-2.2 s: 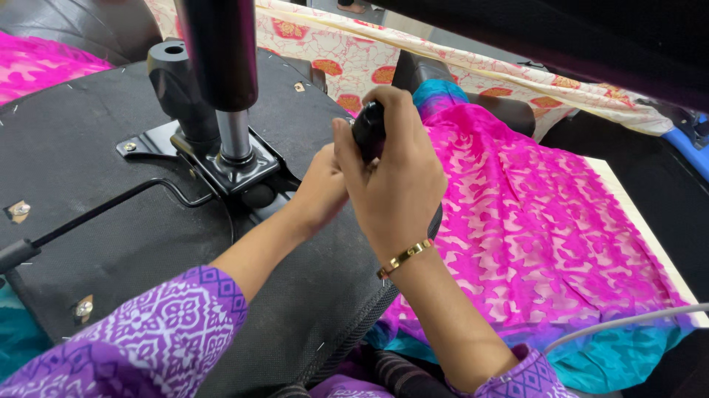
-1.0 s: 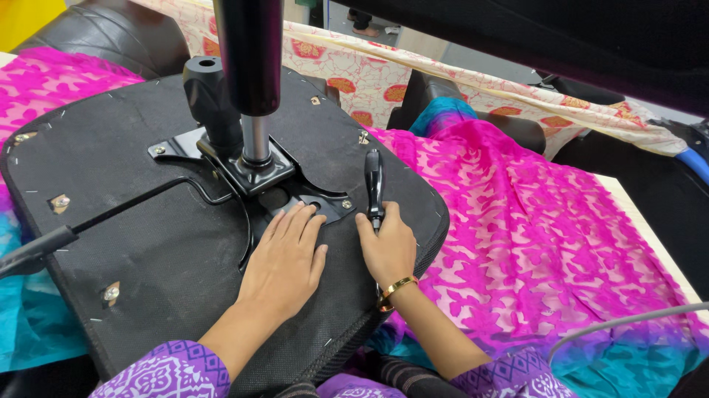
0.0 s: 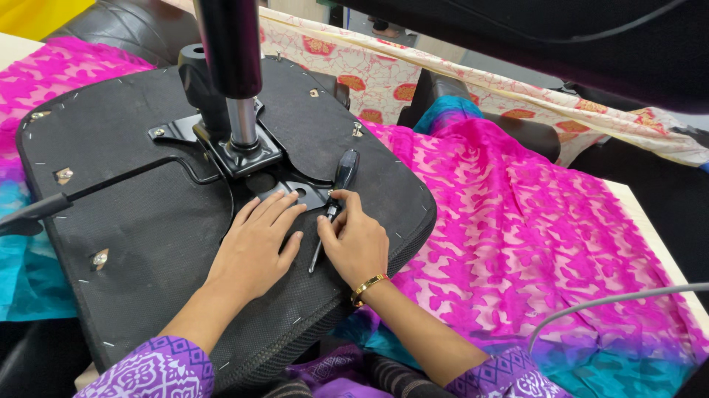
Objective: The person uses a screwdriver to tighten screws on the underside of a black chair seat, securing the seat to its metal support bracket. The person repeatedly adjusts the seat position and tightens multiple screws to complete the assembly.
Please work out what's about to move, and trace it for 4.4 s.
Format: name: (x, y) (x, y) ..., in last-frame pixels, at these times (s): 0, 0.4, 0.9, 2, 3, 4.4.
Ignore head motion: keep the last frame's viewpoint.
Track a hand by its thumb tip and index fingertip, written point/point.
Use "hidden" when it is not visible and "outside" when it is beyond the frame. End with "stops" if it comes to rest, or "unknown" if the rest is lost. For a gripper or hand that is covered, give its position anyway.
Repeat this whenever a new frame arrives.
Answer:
black-handled screwdriver: (335, 203) (335, 205) (335, 203) (332, 206) (340, 210) (351, 204)
right hand: (322, 219)/(335, 199) (312, 248)/(319, 232) (317, 257)/(315, 242) (306, 270)/(311, 238) (319, 272)/(318, 247) (329, 255)/(330, 243)

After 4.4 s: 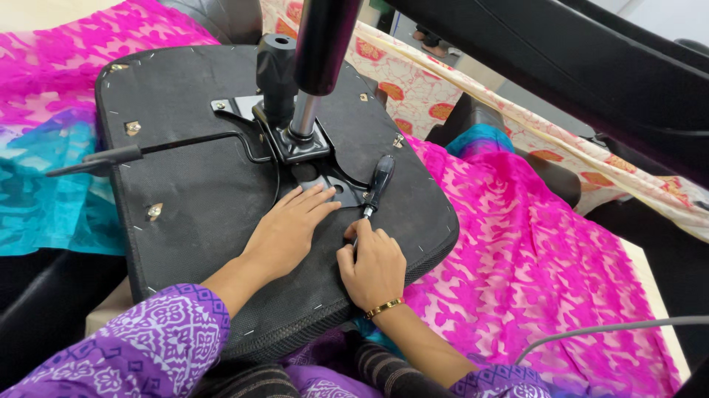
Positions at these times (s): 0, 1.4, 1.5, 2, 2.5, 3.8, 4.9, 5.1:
black-handled screwdriver: (371, 202) (358, 203) (352, 205) (342, 212) (323, 196) stops
black office chair seat with bracket and base: (279, 169) (279, 169) (279, 169) (279, 169) (279, 169) (256, 164) (252, 152) (248, 152)
left hand: (310, 224)/(336, 202) (335, 83)/(313, 66) (334, 82)/(314, 61) (333, 82)/(312, 55) (235, 106)/(230, 71) (103, 223)/(135, 244) (93, 170)/(72, 195) (89, 170)/(65, 197)
right hand: (348, 246)/(351, 235) (337, 247)/(338, 235) (320, 252)/(321, 244) (356, 220)/(373, 197) (398, 196)/(421, 181) (401, 190)/(437, 178) (396, 207)/(424, 211) (392, 207)/(422, 211)

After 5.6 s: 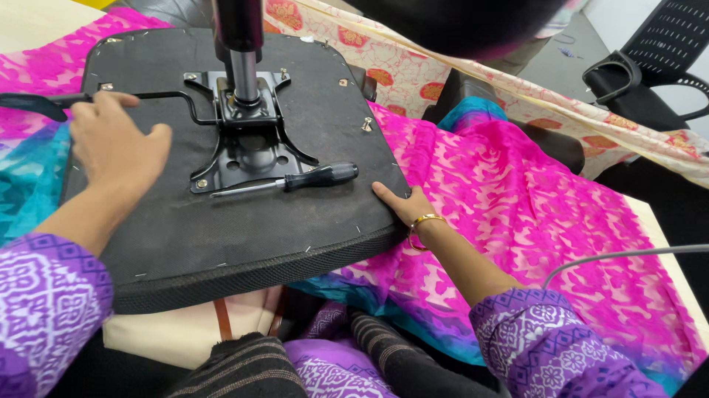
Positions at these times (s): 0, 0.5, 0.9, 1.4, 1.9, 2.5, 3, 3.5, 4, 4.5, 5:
black office chair seat with bracket and base: (230, 138) (246, 134) (260, 131) (284, 126) (279, 112) (279, 112) (279, 112) (264, 119) (249, 125) (241, 109) (245, 114)
left hand: (156, 133)/(123, 106) (282, 83)/(216, 57) (251, 96)/(217, 69) (257, 102)/(227, 68) (259, 127)/(245, 119) (339, 174)/(328, 145) (292, 134)/(263, 109) unknown
right hand: (375, 187)/(409, 192) (373, 189)/(404, 195) (377, 188)/(406, 195) (383, 185)/(405, 199) (412, 181)/(412, 190) (426, 207)/(441, 182) (415, 186)/(428, 167) (396, 166)/(407, 150) (376, 144)/(379, 150) (361, 152)/(369, 165) (363, 185)/(380, 206)

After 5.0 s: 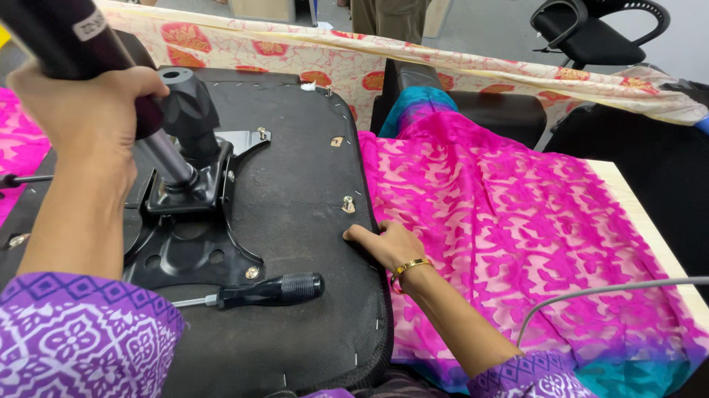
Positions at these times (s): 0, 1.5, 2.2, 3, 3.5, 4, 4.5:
black office chair seat with bracket and base: (168, 219) (174, 255) (192, 245) stops
silver screw: hidden hidden hidden hidden (292, 150) (308, 248) (302, 270)
left hand: (161, 78)/(125, 66) (173, 107)/(113, 80) (299, 161)/(291, 145) (276, 143)/(240, 134) (321, 177)/(295, 147) (334, 269)/(317, 245) (328, 297)/(308, 264)
right hand: (345, 235)/(370, 245) (360, 297)/(378, 245) (370, 263)/(351, 246) (369, 258)/(350, 243) (369, 262)/(353, 247) (357, 263)/(357, 256) (349, 263)/(365, 257)

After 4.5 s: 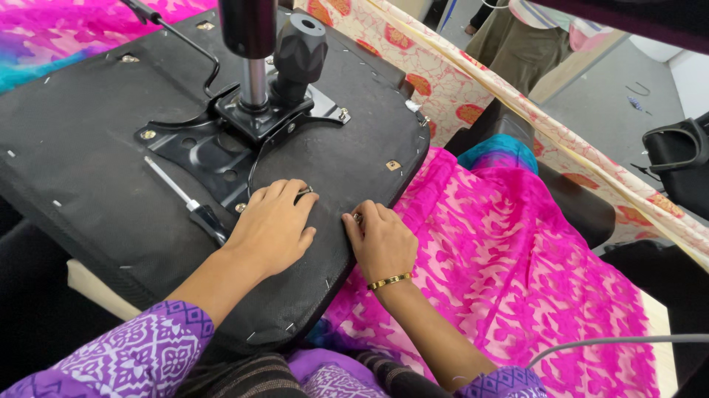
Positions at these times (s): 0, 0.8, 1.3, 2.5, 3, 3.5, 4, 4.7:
black-handled screwdriver: (197, 210) (208, 214) (231, 210) (424, 139) (347, 169) (272, 221) stops
black office chair seat with bracket and base: (233, 130) (233, 130) (233, 130) (233, 130) (233, 130) (213, 142) (213, 144) (185, 136)
left hand: (311, 230)/(312, 194) (223, 239)/(203, 213) (234, 237)/(232, 207) (350, 93)/(350, 83) (192, 119)/(121, 76) (129, 280)/(97, 329) (110, 291)/(87, 314) (29, 242)/(31, 264)
right hand: (344, 214)/(360, 217) (353, 218)/(362, 216) (264, 291)/(249, 232) (413, 143)/(457, 115) (379, 165)/(388, 168) (373, 154)/(385, 147) (415, 132)/(434, 130) (311, 163)/(319, 139)

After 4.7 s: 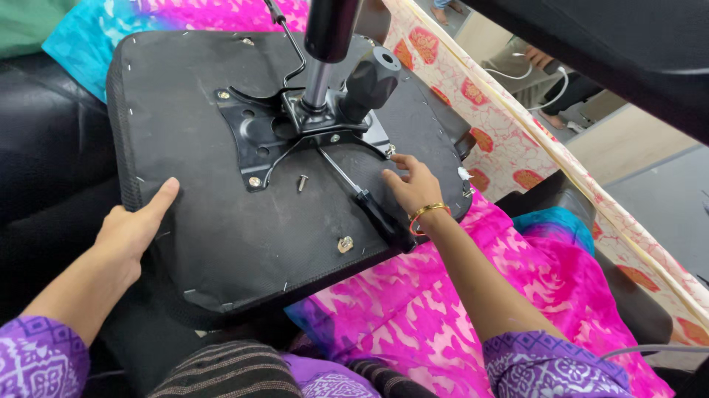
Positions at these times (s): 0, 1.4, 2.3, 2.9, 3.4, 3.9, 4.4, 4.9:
black office chair seat with bracket and base: (294, 133) (271, 130) (271, 130) (271, 130) (279, 137) (282, 138) (279, 139) (281, 127)
left hand: (174, 185)/(160, 206) (304, 203)/(287, 153) (302, 202)/(285, 153) (252, 194)/(220, 146) (165, 181)/(124, 196) (164, 175)/(144, 197) (158, 166)/(142, 194) (150, 139)/(141, 163)
right hand: (386, 174)/(395, 156) (392, 155)/(390, 150) (395, 156)/(393, 149) (423, 170)/(442, 162) (460, 185)/(482, 180) (468, 184)/(481, 193) (463, 190)/(463, 202) (463, 200)/(462, 215)

